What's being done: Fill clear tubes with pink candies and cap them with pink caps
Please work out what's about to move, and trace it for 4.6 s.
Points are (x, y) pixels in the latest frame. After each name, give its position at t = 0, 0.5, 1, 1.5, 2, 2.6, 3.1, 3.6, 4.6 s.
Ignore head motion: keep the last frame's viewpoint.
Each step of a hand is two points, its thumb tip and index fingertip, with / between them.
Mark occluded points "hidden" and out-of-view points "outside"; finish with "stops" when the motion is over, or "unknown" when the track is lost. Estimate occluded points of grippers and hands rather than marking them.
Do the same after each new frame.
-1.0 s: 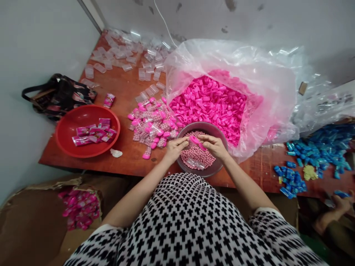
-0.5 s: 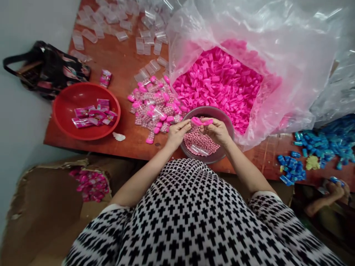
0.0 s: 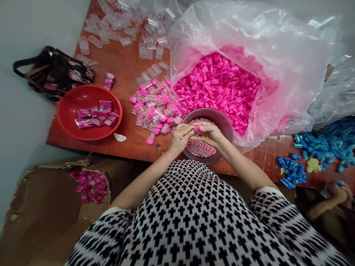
clear tube filled with pink candies: (193, 130) (164, 111) hidden hidden hidden hidden hidden hidden hidden
pink cap: (198, 129) (167, 102) hidden hidden hidden hidden hidden hidden hidden
clear plastic tube: (194, 150) (196, 150) (200, 141) (197, 137) (179, 119) (201, 132) (205, 134) (188, 121) (207, 116)
pink cap: hidden hidden hidden hidden hidden hidden hidden (218, 97) (212, 117)
left hand: (194, 131)/(196, 128) (174, 116)/(171, 108) (194, 142)/(194, 137) (197, 138)/(197, 133) (182, 127)/(182, 124) (201, 132)/(202, 128) (202, 136)/(204, 132) (191, 125)/(192, 123) (205, 118)/(204, 114)
right hand: (199, 129)/(194, 125) (195, 151)/(193, 145) (199, 142)/(201, 138) (203, 137)/(199, 133) (192, 130)/(190, 126) (204, 136)/(203, 128) (204, 139)/(204, 138) (214, 100)/(213, 96) (217, 118)/(212, 119)

